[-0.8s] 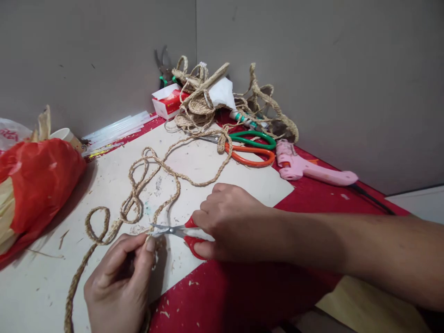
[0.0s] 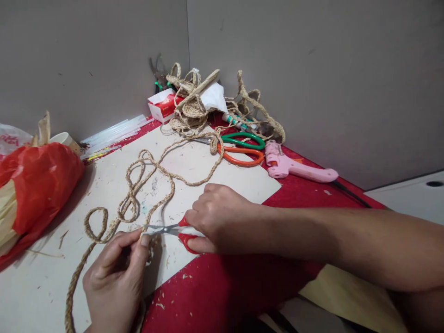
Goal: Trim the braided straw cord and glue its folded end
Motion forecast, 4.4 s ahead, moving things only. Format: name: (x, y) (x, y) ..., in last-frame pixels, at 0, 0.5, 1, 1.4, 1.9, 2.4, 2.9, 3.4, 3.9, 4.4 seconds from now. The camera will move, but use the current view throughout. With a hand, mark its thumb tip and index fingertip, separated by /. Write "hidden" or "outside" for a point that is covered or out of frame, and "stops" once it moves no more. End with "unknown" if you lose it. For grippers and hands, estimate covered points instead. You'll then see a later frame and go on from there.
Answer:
red-handled scissors: (175, 230) (179, 224) (176, 232) (176, 227) (177, 221) (177, 222) (176, 231) stops
left hand: (146, 237)/(142, 235) (145, 237)/(139, 237) (147, 239)/(142, 239) (145, 235)/(138, 233) (147, 237)/(141, 228) (144, 236)/(141, 226) (148, 235)/(146, 232) (150, 238)/(147, 240) (145, 234)/(143, 235) (152, 236)/(147, 238)
right hand: (189, 239)/(200, 227) (191, 229)/(203, 229) (188, 238)/(200, 229) (186, 240)/(199, 227) (188, 228)/(200, 227) (188, 236)/(201, 225) (189, 238)/(199, 226) (191, 239)/(205, 229) (191, 234)/(202, 229) (192, 238)/(204, 228)

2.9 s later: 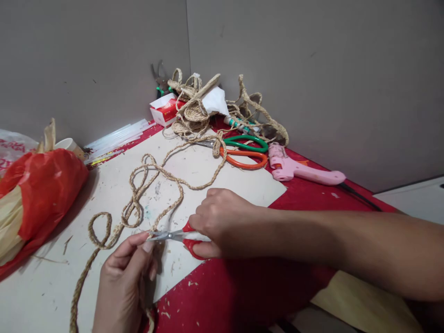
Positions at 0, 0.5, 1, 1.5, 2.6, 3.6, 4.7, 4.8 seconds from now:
red-handled scissors: (180, 236) (181, 236) (178, 233) (180, 235) (179, 237) (180, 198) (106, 186) (102, 175)
long braided straw cord: (162, 215) (164, 218) (160, 214) (163, 217) (161, 215) (170, 230) (146, 218) (143, 214)
left hand: (152, 241)/(149, 238) (154, 244)/(151, 246) (149, 240)/(147, 240) (156, 242)/(151, 243) (151, 243)/(144, 242) (154, 252)/(157, 244) (150, 264)/(150, 261) (146, 255)/(148, 249)
right hand: (193, 243)/(203, 231) (195, 245)/(209, 234) (196, 239)/(206, 233) (196, 243)/(209, 232) (192, 247)/(206, 234) (169, 223)/(178, 218) (111, 189)/(123, 177) (111, 178)/(122, 168)

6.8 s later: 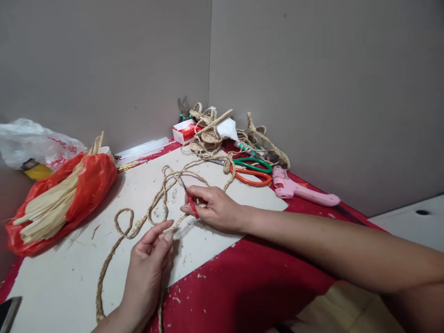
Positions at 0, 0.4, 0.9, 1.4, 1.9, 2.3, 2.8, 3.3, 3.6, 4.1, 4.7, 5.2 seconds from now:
red-handled scissors: (189, 197) (172, 180) (185, 122) (194, 220) (195, 212) (195, 228) (194, 219) (196, 207) (195, 218) (194, 220) (192, 230) (192, 230)
long braided straw cord: (166, 199) (166, 200) (166, 198) (172, 209) (176, 205) (176, 204) (176, 202) (169, 193) (175, 203) (166, 195) (176, 204) (176, 201)
left hand: (172, 230)/(170, 223) (186, 248)/(185, 263) (170, 228)/(171, 223) (171, 227)/(172, 223) (173, 231)/(171, 221) (175, 229)/(171, 226) (175, 230)/(171, 221) (175, 230)/(169, 219) (174, 230)/(172, 219) (175, 229)/(174, 222) (175, 231)/(173, 224) (178, 231)/(171, 231)
right hand: (183, 209)/(192, 209) (177, 193)/(187, 193) (169, 146)/(193, 155) (204, 226)/(211, 218) (204, 217)/(212, 214) (206, 232)/(213, 222) (204, 224)/(212, 213) (205, 215)/(214, 211) (205, 225)/(213, 218) (205, 226)/(214, 219) (204, 236)/(210, 225) (204, 237)/(211, 226)

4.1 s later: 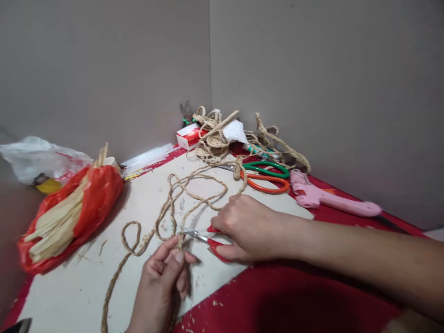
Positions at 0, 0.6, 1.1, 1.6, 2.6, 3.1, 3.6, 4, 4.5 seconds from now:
red-handled scissors: (204, 236) (202, 247) (202, 248) (203, 245) (204, 248) (199, 208) (169, 187) (163, 165) (173, 165)
long braided straw cord: (173, 208) (184, 218) (183, 216) (183, 215) (186, 219) (189, 223) (158, 226) (174, 224) (178, 210)
left hand: (183, 248)/(182, 238) (183, 250)/(182, 240) (187, 250)/(180, 249) (183, 247)/(180, 239) (184, 249)/(180, 247) (184, 252)/(181, 241) (180, 249)/(188, 255) (178, 246)/(180, 250) (178, 248)/(174, 247)
right hand: (217, 243)/(227, 235) (216, 256)/(223, 241) (217, 256)/(223, 243) (215, 252)/(224, 241) (216, 253)/(227, 247) (189, 227)/(201, 230) (158, 178)/(163, 200) (155, 158)/(158, 182) (164, 158)/(170, 175)

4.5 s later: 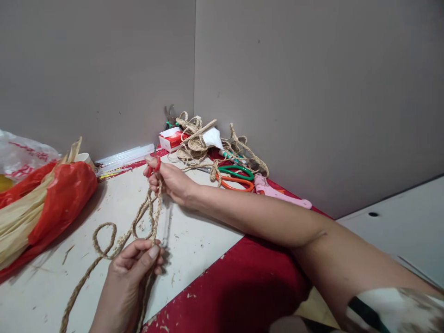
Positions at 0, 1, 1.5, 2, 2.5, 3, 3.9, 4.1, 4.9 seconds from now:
red-handled scissors: (155, 164) (181, 234) (183, 238) (184, 232) (184, 229) (184, 232) (184, 225) (185, 235) (185, 231)
long braided straw cord: (158, 209) (167, 207) (169, 210) (170, 203) (172, 203) (177, 206) (171, 206) stops
left hand: (157, 247)/(153, 246) (160, 239)/(155, 240) (159, 246)/(151, 240) (159, 245)/(151, 239) (161, 243)/(151, 239) (162, 245)/(156, 235) stops
right hand: (146, 156)/(151, 173) (191, 247)/(197, 231) (192, 250)/(198, 234) (194, 238)/(199, 232) (194, 234)/(200, 232) (194, 239)/(200, 229) (195, 231)/(201, 230) (196, 242)/(205, 234) (196, 238)/(204, 236)

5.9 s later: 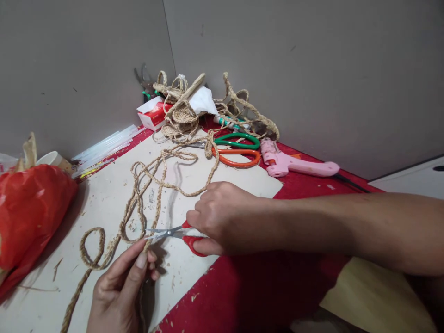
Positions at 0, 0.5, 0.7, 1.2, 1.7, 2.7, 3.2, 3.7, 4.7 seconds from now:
red-handled scissors: (179, 232) (178, 236) (179, 222) (156, 224) (143, 178) (149, 168) (128, 199) (93, 199) (131, 164)
long braided straw cord: (159, 203) (157, 201) (154, 202) (129, 230) (127, 230) (132, 220) (125, 237) (123, 276) (125, 224)
left hand: (148, 257)/(143, 243) (144, 255)/(141, 243) (146, 254)/(142, 242) (136, 254)/(133, 242) (146, 258)/(149, 253) (129, 250)/(133, 230) (129, 259)/(137, 240) (122, 279)/(132, 284) (98, 310)/(109, 297)
right hand: (194, 239)/(202, 227) (193, 241)/(201, 228) (191, 224)/(199, 220) (142, 250)/(166, 235) (131, 166)/(139, 192) (132, 156)/(147, 172) (107, 199)/(120, 212) (53, 208)/(99, 213) (105, 165)/(128, 176)

